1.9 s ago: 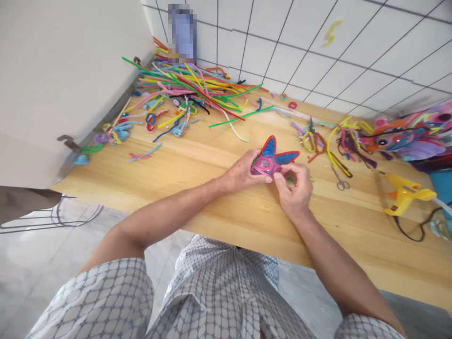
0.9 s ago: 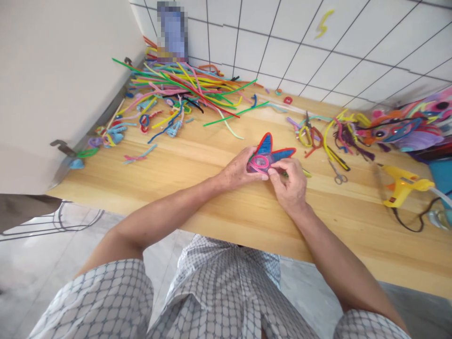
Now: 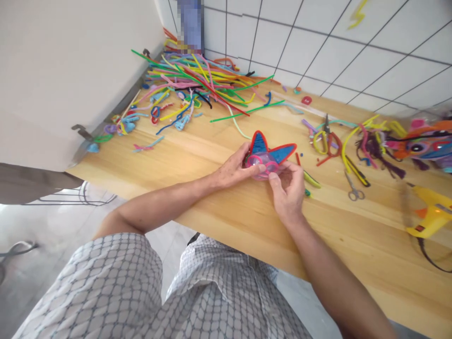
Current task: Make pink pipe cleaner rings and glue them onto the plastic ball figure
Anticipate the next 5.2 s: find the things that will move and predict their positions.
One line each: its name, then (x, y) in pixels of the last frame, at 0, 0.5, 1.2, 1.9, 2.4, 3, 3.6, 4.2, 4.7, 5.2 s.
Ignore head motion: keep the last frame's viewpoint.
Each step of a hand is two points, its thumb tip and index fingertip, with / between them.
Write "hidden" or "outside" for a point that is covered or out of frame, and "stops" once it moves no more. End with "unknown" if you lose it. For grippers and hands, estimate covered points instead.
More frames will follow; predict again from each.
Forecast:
left hand: (267, 168)/(262, 151) (262, 169)/(263, 152) (262, 161)/(263, 150) (272, 182)/(269, 153) (273, 182)/(269, 145) (271, 181)/(267, 150) (268, 180)/(268, 152) (269, 181)/(269, 151) stops
right hand: (270, 172)/(279, 165) (268, 173)/(279, 164) (273, 176)/(279, 166) (281, 169)/(278, 166) (276, 165)/(274, 162) (279, 166)/(276, 163) (284, 167)/(281, 162) stops

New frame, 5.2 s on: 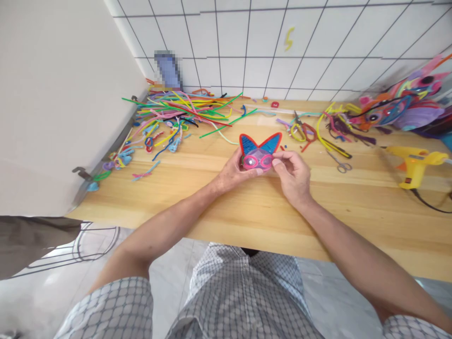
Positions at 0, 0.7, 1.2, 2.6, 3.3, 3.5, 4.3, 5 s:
right hand: (272, 158)/(272, 157) (270, 160)/(272, 163) (271, 163)/(270, 163) (271, 166)/(266, 163) (269, 165)/(268, 162) (269, 166)/(267, 164) (272, 164)/(273, 163) (274, 163)/(264, 164)

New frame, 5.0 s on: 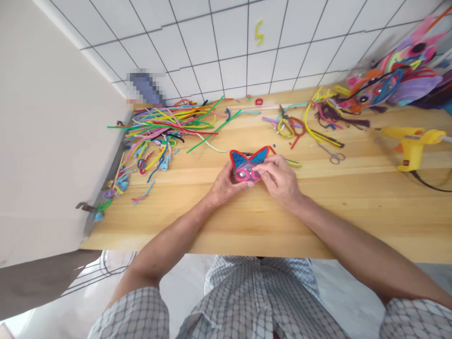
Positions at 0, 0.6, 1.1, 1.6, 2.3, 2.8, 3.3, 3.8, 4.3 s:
plastic ball figure with blue-red ears and pink rings: (247, 169) (247, 168) (248, 169) (248, 169) (249, 170) (245, 166) (246, 166) (254, 162) (253, 162)
left hand: (255, 186)/(246, 158) (254, 183)/(246, 159) (256, 185)/(248, 157) (255, 185)/(248, 157) (256, 186)/(247, 158) (252, 181)/(243, 161) (256, 182)/(242, 159) (243, 170)/(251, 156) (241, 167)/(248, 153)
right hand: (260, 170)/(252, 172) (265, 164)/(260, 161) (263, 167)/(252, 170) (261, 168)/(252, 171) (261, 169)/(253, 174) (268, 164)/(261, 163) (257, 170)/(262, 158) (261, 165)/(265, 156) (260, 166)/(264, 156)

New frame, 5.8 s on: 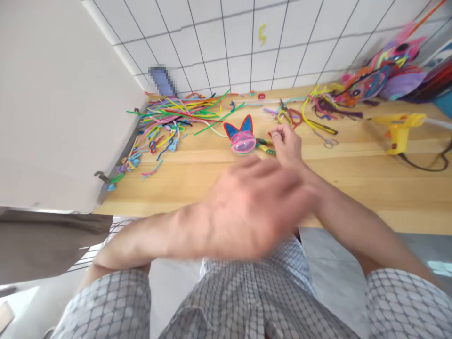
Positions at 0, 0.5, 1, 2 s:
right hand: (272, 132)/(270, 133) (265, 135)/(263, 133) (266, 136)/(265, 134) (252, 150)/(252, 140)

